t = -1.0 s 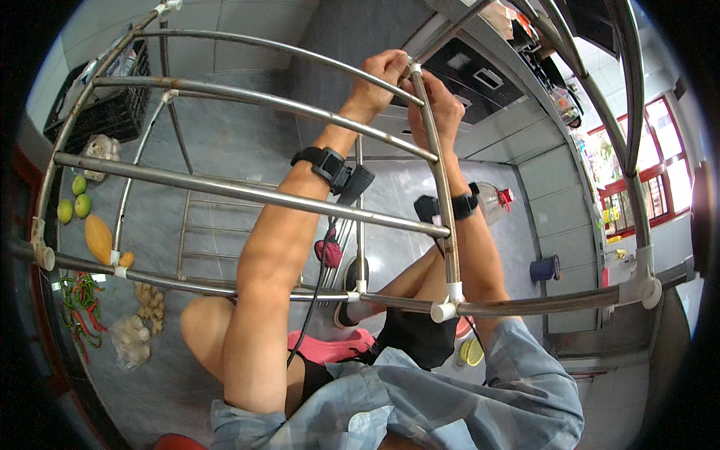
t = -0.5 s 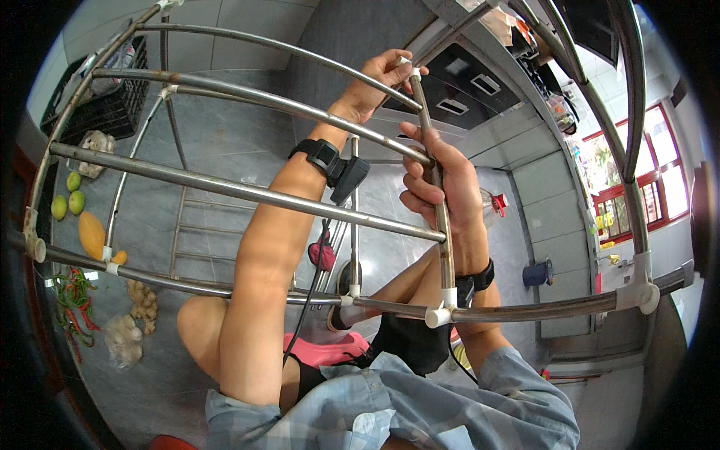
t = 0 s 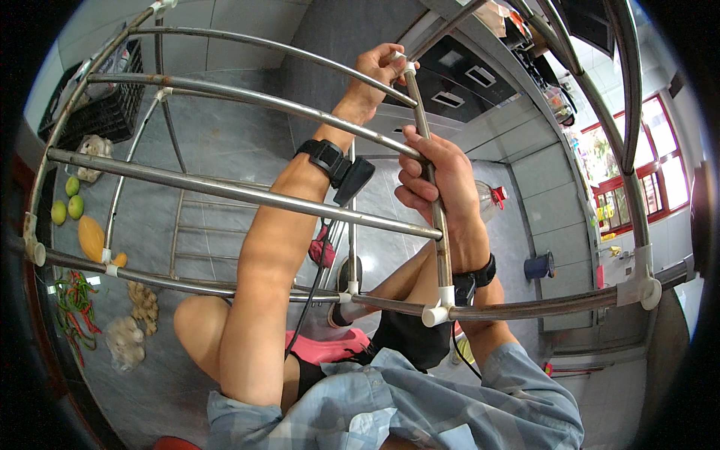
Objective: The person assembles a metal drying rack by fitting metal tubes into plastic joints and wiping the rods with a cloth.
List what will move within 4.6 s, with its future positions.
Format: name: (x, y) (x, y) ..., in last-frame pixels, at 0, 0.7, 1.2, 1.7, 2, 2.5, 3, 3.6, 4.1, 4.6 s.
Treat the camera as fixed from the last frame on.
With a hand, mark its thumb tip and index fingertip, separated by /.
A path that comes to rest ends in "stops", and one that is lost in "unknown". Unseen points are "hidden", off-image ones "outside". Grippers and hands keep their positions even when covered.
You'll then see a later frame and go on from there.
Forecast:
metal tube drying rack with white joints: (250, 195) (250, 193) (259, 203) (258, 205) (256, 216) (253, 211) (253, 209) (252, 211) (247, 179) (232, 158)
left hand: (406, 53)/(407, 49) (403, 57)/(405, 52) (412, 68)/(412, 74) (408, 62)/(408, 69) (410, 67)/(414, 72) (412, 70)/(415, 72) (412, 68)/(417, 71) (409, 47)/(420, 60) (409, 49)/(420, 64) (317, 155)/(304, 140)
right hand: (416, 131)/(409, 134) (416, 133)/(409, 129) (430, 146)/(413, 148) (428, 152)/(409, 145) (426, 155)/(409, 148) (423, 153)/(405, 147) (426, 144)/(407, 136) (426, 134)/(403, 132) (411, 133)/(409, 149) (418, 154)/(401, 157)

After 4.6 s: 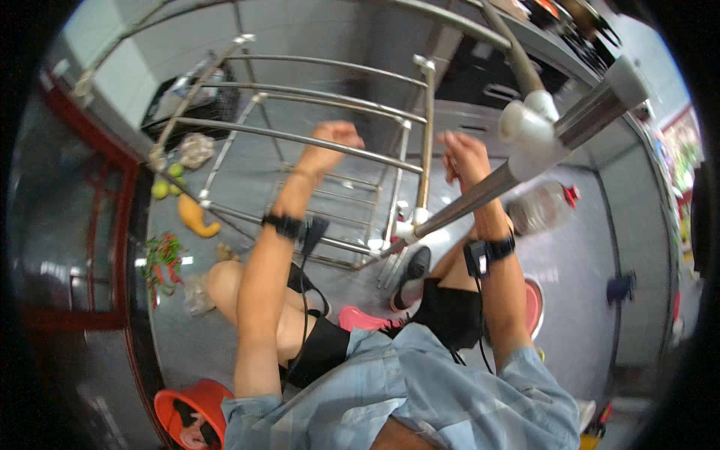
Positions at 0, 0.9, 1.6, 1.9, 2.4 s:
metal tube drying rack with white joints: (302, 139) (302, 134) (307, 150) (300, 162) (277, 182)
left hand: (363, 137)/(358, 128) (265, 245)/(260, 276) (206, 226)/(216, 252) (195, 205)/(213, 224) (179, 211)/(190, 202)
right hand: (446, 132)/(436, 138) (431, 133)/(436, 139) (430, 140)/(440, 148) (438, 117)/(410, 112) (408, 209)/(408, 210)

